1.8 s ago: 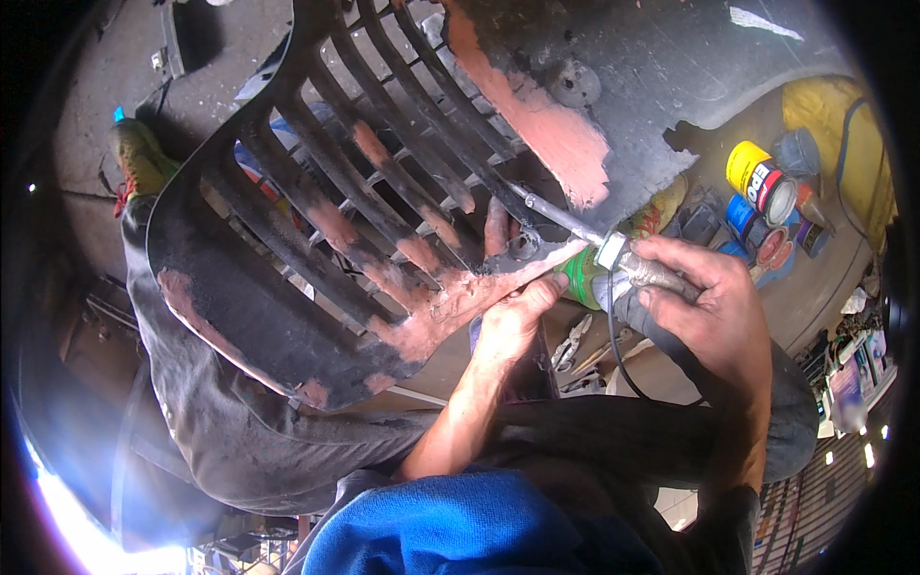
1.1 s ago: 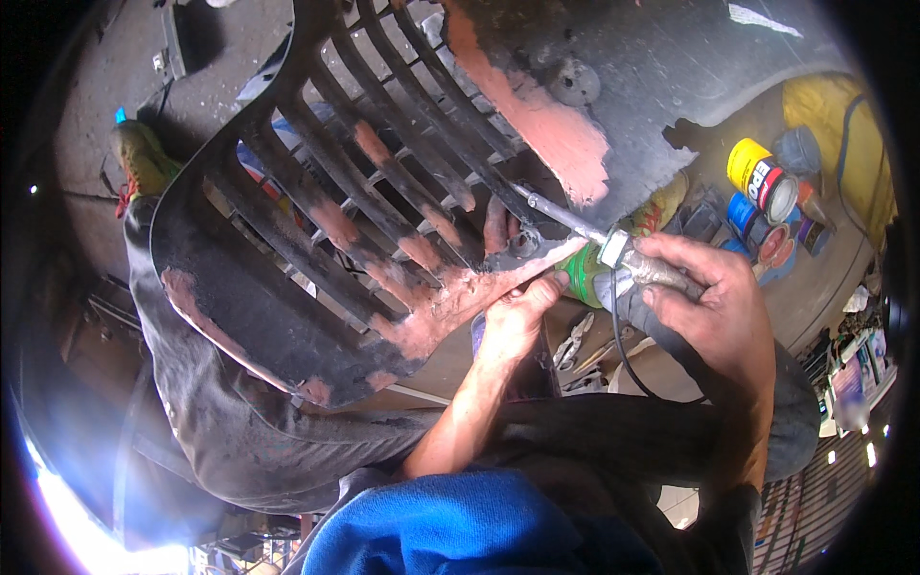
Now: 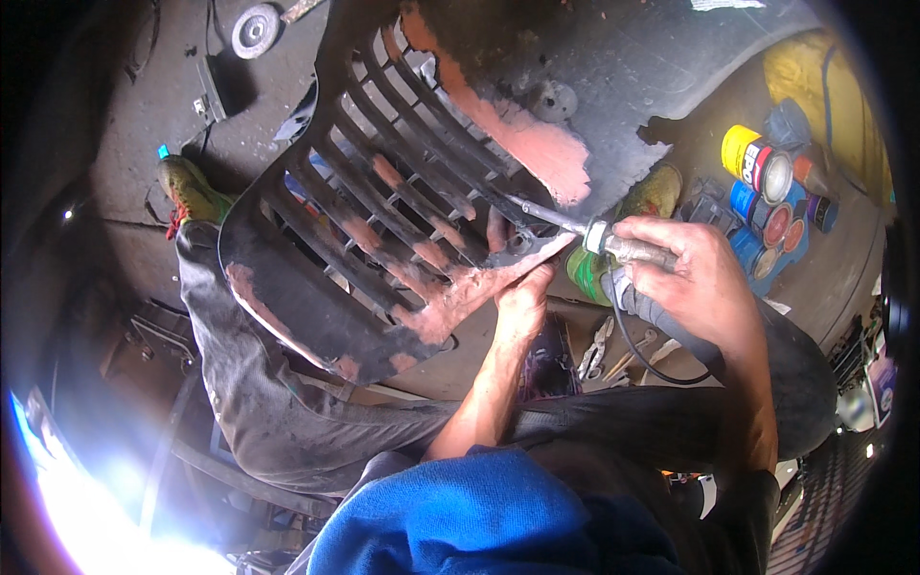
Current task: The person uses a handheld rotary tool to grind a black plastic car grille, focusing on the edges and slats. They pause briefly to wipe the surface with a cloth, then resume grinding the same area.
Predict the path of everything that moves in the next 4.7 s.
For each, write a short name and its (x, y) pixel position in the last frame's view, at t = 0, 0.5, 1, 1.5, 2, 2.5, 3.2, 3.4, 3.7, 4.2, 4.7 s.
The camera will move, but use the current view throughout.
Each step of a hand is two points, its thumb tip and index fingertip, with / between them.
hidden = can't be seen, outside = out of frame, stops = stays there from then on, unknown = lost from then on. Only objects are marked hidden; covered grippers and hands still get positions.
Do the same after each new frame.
left hand: (554, 259)/(505, 208) (551, 270)/(507, 209) (552, 265)/(505, 207) (553, 268)/(513, 216) (551, 271)/(510, 221) (559, 265)/(514, 210) (554, 270)/(520, 224) (552, 264)/(520, 222) (553, 264)/(520, 220) (552, 268)/(543, 244) (558, 262)/(510, 213)

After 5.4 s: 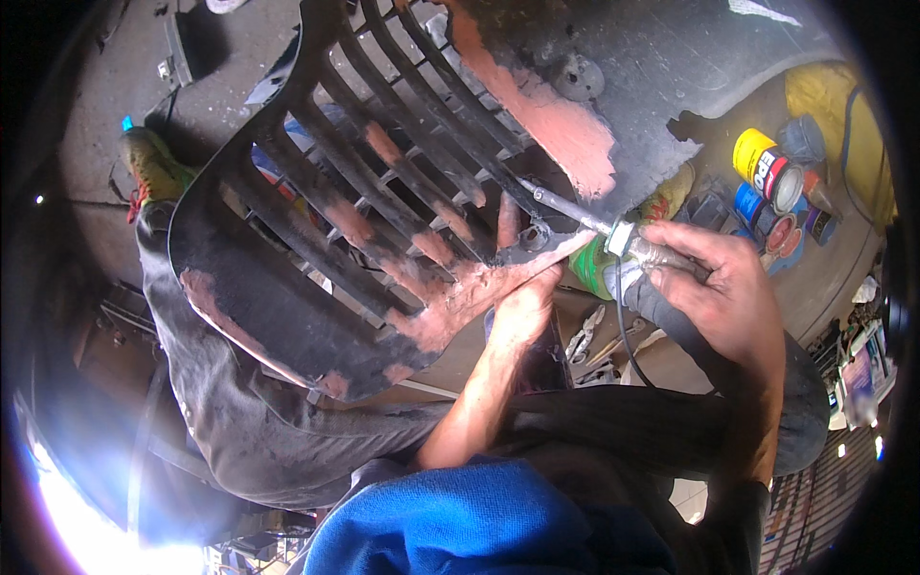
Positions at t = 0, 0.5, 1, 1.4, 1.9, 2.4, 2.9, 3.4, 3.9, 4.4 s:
corded metal hand tool (soldering iron): (622, 239) (627, 240) (636, 245) (625, 238) (646, 242) (629, 239) (626, 238) (626, 239) (642, 250) (630, 240)
left hand: (564, 259)/(514, 191) (558, 261)/(508, 193) (564, 257)/(515, 188) (562, 263)/(513, 189) (570, 250)/(519, 184) (566, 259)/(515, 191) (561, 261)/(514, 197) (567, 255)/(517, 188) (568, 254)/(514, 188) (561, 248)/(541, 200)
right hand: (664, 280)/(648, 236) (665, 276)/(653, 237) (674, 285)/(658, 242) (665, 272)/(652, 236) (683, 276)/(670, 239) (669, 276)/(655, 239) (665, 277)/(653, 235) (668, 282)/(653, 236) (686, 291)/(666, 245) (672, 285)/(655, 240)

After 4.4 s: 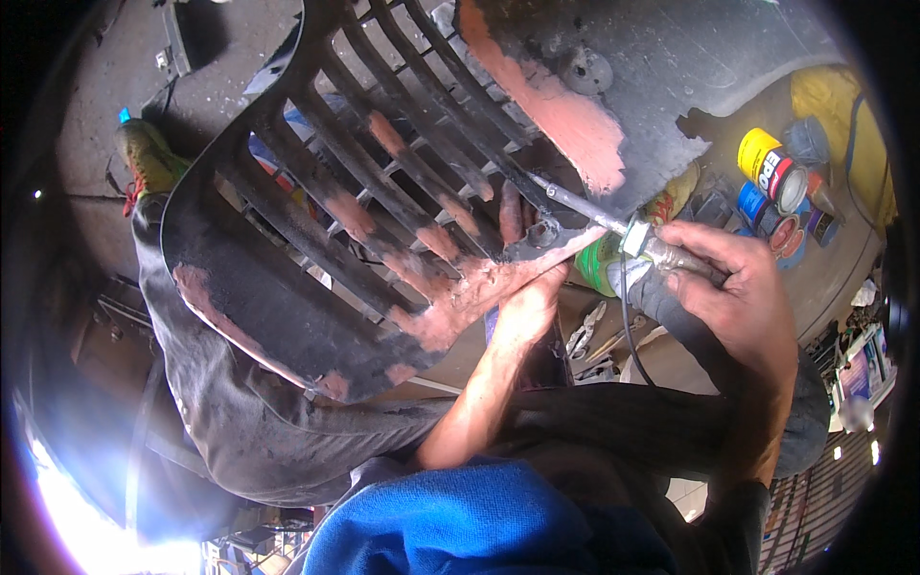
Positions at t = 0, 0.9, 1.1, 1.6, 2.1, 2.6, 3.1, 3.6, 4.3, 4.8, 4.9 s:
corded metal hand tool (soldering iron): (637, 239) (760, 263) (825, 333) (666, 221) (636, 232) (628, 239) (629, 243) (636, 247) (629, 236) stops
left hand: (566, 244)/(546, 195) (596, 440)/(569, 422) (559, 390)/(541, 376) (580, 266)/(546, 217) (547, 195)/(555, 176) (498, 170)/(548, 144) (513, 168)/(552, 145) (505, 179)/(549, 146) (525, 174)/(549, 148) stops
right hand: (678, 285)/(662, 239) (765, 325)/(778, 264) (812, 389)/(832, 337) (708, 269)/(696, 222) (687, 282)/(668, 231) (675, 289)/(655, 241) (677, 296)/(656, 244) (683, 299)/(663, 245) (682, 287)/(660, 237) stops

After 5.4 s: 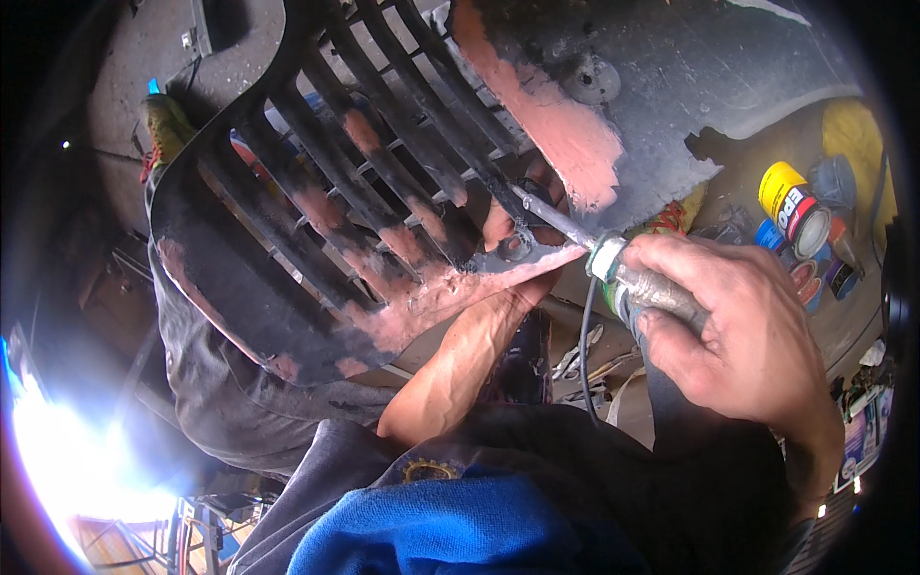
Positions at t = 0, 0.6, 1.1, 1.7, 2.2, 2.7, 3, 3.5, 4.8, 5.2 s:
corded metal hand tool (soldering iron): (607, 257) (600, 259) (612, 264) (616, 268) (616, 270) (606, 260) (605, 261) (618, 275) (621, 276) (604, 258)
right hand: (664, 324)/(646, 261) (651, 323)/(626, 264) (664, 332)/(645, 270) (671, 332)/(652, 271) (670, 336)/(650, 275) (659, 325)/(641, 264) (656, 325)/(637, 262) (667, 336)/(648, 272) (674, 336)/(654, 275) (656, 318)/(640, 260)

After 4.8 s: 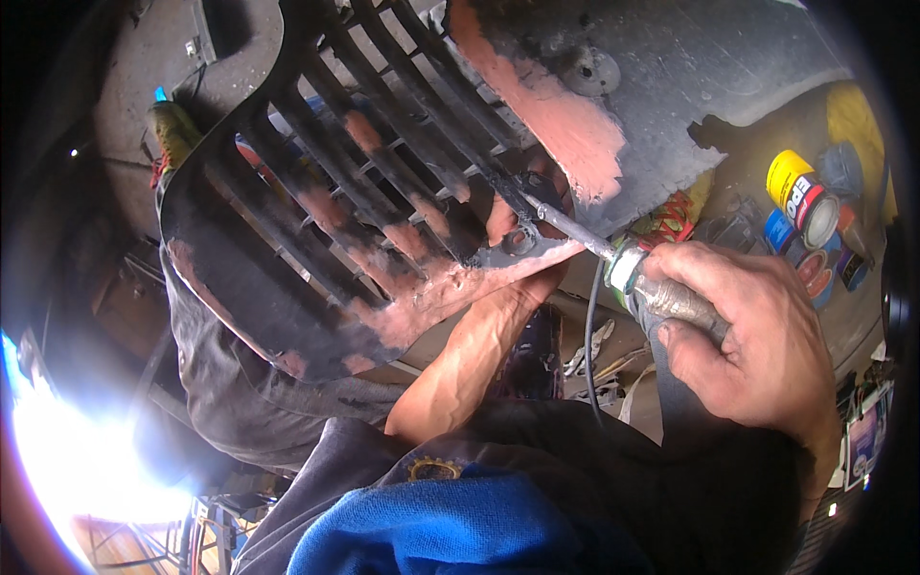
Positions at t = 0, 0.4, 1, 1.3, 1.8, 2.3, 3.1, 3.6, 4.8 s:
corded metal hand tool (soldering iron): (625, 267) (608, 249) (623, 250) (610, 254) (607, 254) (610, 258) (596, 244) (625, 248) (617, 254)
left hand: (512, 172)/(544, 169) (512, 175)/(538, 170) (513, 187)/(543, 171) (512, 192)/(545, 180) (504, 181)/(540, 164) (509, 181)/(541, 168) (500, 180)/(532, 173) (509, 177)/(543, 167) (519, 207)/(536, 186)
right hand: (680, 328)/(659, 266) (662, 309)/(644, 251) (676, 314)/(656, 251) (663, 313)/(644, 254) (660, 310)/(641, 255) (663, 314)/(647, 260) (648, 302)/(634, 255) (681, 313)/(658, 253) (676, 312)/(651, 256)

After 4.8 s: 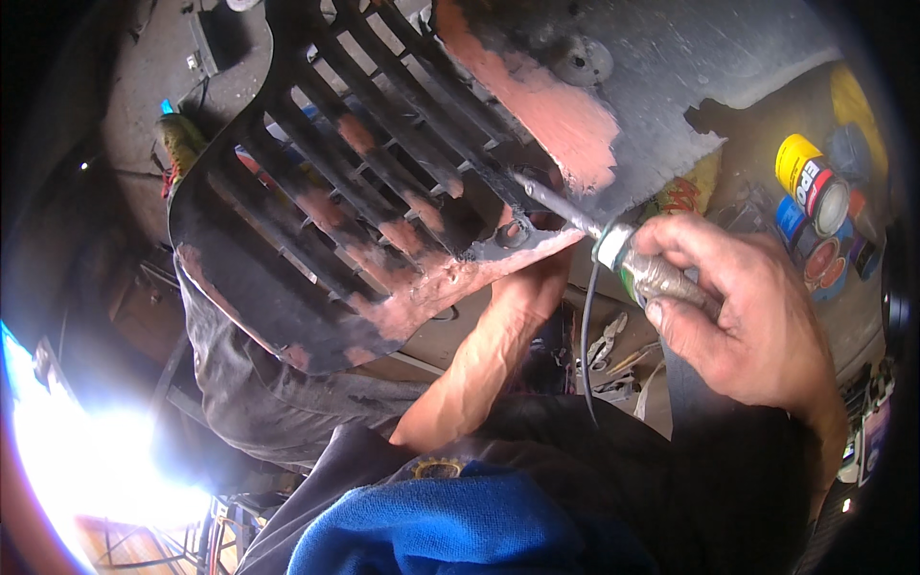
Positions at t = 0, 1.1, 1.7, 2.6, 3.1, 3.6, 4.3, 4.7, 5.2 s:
left hand: (522, 201)/(540, 180) (548, 250)/(557, 229) (550, 236)/(514, 191) (544, 245)/(554, 232) (558, 233)/(516, 193) (548, 244)/(534, 209) (554, 230)/(527, 193) (550, 224)/(499, 183) (549, 220)/(501, 179)
right hand: (677, 304)/(649, 247) (661, 317)/(643, 259) (666, 312)/(649, 258) (656, 301)/(641, 250) (657, 294)/(643, 247) (664, 309)/(647, 255) (666, 294)/(642, 246) (667, 298)/(643, 250) (660, 298)/(637, 251)

